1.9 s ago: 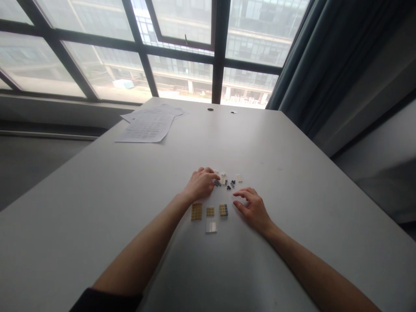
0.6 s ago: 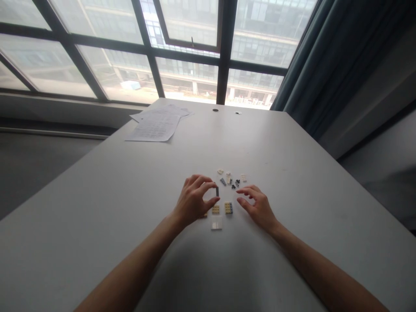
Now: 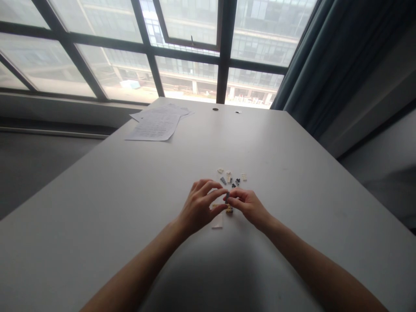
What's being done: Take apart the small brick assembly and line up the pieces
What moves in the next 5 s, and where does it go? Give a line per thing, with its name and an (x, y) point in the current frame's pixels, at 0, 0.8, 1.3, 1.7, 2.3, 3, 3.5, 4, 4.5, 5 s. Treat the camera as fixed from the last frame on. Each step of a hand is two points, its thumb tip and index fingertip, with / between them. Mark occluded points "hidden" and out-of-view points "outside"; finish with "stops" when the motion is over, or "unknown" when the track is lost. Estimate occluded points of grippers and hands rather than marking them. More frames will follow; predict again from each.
narrow gray brick: (226, 198) (226, 199) (233, 201) (245, 205) (242, 208) (238, 208) stops
left hand: (227, 204)/(227, 193) (227, 205)/(227, 193) (224, 203)/(224, 191) (219, 197)/(217, 189) (211, 190)/(210, 183) (201, 184)/(202, 182) stops
right hand: (226, 199)/(225, 202) (227, 207)/(225, 194) (234, 205)/(232, 197) (247, 211)/(249, 207) (244, 212)/(242, 206) (242, 211)/(238, 204) (241, 210)/(238, 204) (239, 210)/(234, 204) (233, 185)/(226, 177) (226, 183)/(218, 179)

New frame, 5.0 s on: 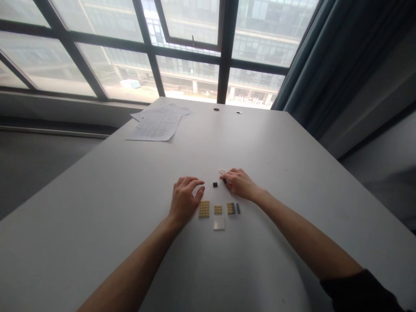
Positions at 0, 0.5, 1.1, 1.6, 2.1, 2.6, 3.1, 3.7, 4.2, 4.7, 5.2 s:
narrow gray brick: (238, 208) (238, 208) (238, 208) (238, 208) (238, 208) (238, 208) (247, 207) (250, 204) (246, 206) stops
narrow gray brick: (224, 180) (223, 182) (221, 192) (223, 197) (224, 196) (222, 196) (240, 203) (244, 206) stops
left hand: (202, 187)/(204, 184) (207, 189)/(208, 184) (219, 196)/(219, 192) (221, 198)/(221, 195) (225, 201)/(225, 191) (223, 201)/(221, 192) (240, 210)/(240, 199) (240, 203)/(237, 191) (237, 211)/(238, 204) (244, 220)/(243, 211) (244, 219)/(243, 210)
right hand: (228, 184)/(220, 180) (227, 187)/(220, 179) (226, 187)/(222, 186) (226, 204)/(227, 190) (226, 202)/(226, 187) (242, 213)/(238, 198) (249, 211)/(244, 203) (252, 208)/(250, 201) (247, 212)/(240, 202) stops

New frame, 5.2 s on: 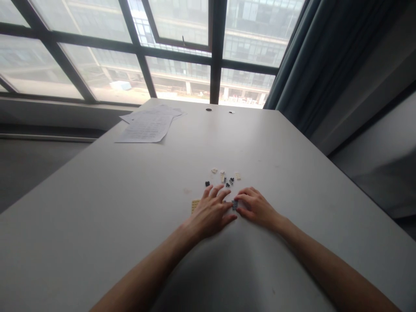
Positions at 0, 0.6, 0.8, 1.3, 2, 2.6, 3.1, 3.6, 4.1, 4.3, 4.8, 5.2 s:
narrow cream-white brick: (239, 177) (239, 177) (239, 177) (239, 177) (239, 177) (239, 177) (239, 176) (239, 181) (238, 194) (240, 200) (245, 206) (245, 191)
left hand: (236, 216)/(235, 208) (203, 188)/(202, 183) (190, 188)/(190, 185) (191, 189)/(191, 187) (192, 191)/(191, 188) stops
right hand: (239, 208)/(234, 201) (237, 210)/(234, 199) (235, 210)/(233, 201) (234, 210)/(232, 201) (236, 210)/(234, 199) (239, 183)/(233, 178) (240, 179)/(236, 173) (241, 184)/(239, 180) (241, 197)/(239, 191) (241, 203)/(239, 197) (247, 209)/(244, 202) (248, 195)/(244, 188)

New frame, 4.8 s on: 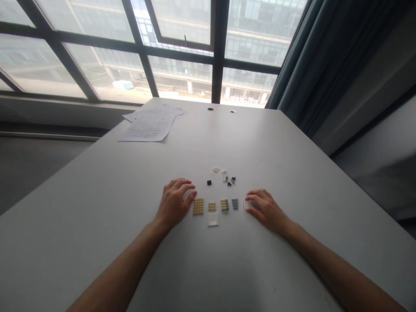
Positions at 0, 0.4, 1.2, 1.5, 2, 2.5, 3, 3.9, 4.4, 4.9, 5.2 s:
narrow cream-white brick: (246, 205) (247, 190) stops
narrow cream-white brick: (224, 178) (224, 178) (224, 178) (224, 178) (224, 178) (224, 178) (224, 178) (224, 178) (224, 176) (236, 184) (238, 190)
left hand: (195, 192)/(195, 190) (195, 192)/(195, 190) (195, 192)/(195, 190) (195, 192)/(195, 190) (195, 192)/(195, 190) (195, 193)/(195, 191) (195, 193)/(195, 191) (217, 185)/(220, 176) (224, 179)/(224, 181) (235, 182)/(234, 181) (237, 193)/(236, 195)
right hand: (249, 208)/(246, 201) (249, 194)/(246, 187) (243, 204)/(236, 208) (243, 204)/(240, 204) (241, 204)/(239, 193) (245, 208)/(239, 200) (245, 208)/(241, 196) (248, 199)/(247, 191) (249, 198)/(246, 192) (242, 193)/(241, 189) (240, 186)/(240, 186)

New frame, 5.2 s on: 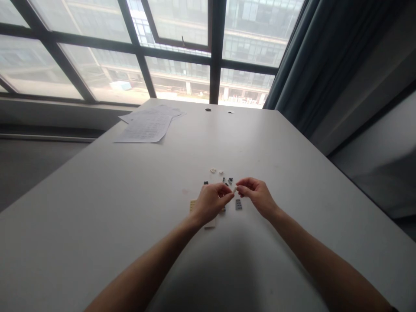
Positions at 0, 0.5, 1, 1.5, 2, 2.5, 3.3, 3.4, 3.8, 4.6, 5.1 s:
narrow cream-white brick: (244, 190) (244, 190) (244, 190) (244, 190) (244, 190) (244, 190) (244, 190) (244, 190) (244, 191) (227, 204) (227, 205)
narrow cream-white brick: (235, 191) (233, 203) stops
left hand: (234, 194)/(232, 196) (230, 202)/(229, 200) (234, 219)/(236, 206) (234, 220)/(235, 209) (234, 219)/(236, 209) (204, 190)/(206, 185) (185, 173)/(191, 172) (178, 175)/(183, 173) (177, 183)/(179, 181) (177, 185)/(180, 184) (177, 185)/(180, 184)
right hand: (237, 187)/(237, 187) (234, 196)/(232, 197) (243, 209)/(238, 209) (240, 208)/(235, 209) (241, 208)/(235, 208) (241, 209)/(236, 205) (253, 196)/(248, 190) (251, 197)/(247, 189) (247, 195)/(245, 185) (230, 208)/(228, 200) (235, 209)/(231, 199)

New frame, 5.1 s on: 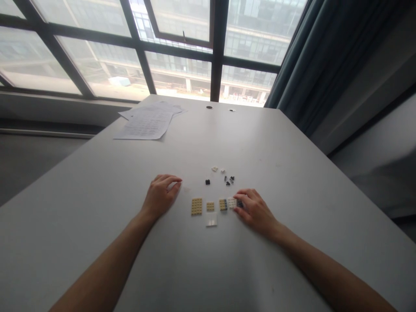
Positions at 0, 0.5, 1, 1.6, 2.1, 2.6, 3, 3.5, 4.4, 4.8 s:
narrow gray brick: (241, 204) (240, 202) (240, 201) (239, 201) (235, 204) stops
narrow cream-white brick: (229, 204) (229, 204) (236, 213) (240, 212) (243, 210) (243, 208) stops
left hand: (178, 183)/(181, 182) (182, 184)/(185, 183) (232, 207)/(238, 201) (234, 210)/(238, 210) (235, 209)/(239, 204) (235, 208)/(241, 204) (234, 207)/(239, 200) (234, 207)/(238, 194) (191, 189)/(191, 184) (191, 191)/(192, 185)
right hand: (236, 208)/(233, 198) (233, 216)/(230, 209) (245, 220)/(237, 213) (244, 212)/(239, 212) (243, 212)/(242, 205) (241, 213)/(241, 205) (242, 210)/(241, 203) (241, 208)/(240, 199) (241, 194)/(238, 187) (223, 171)/(223, 168)

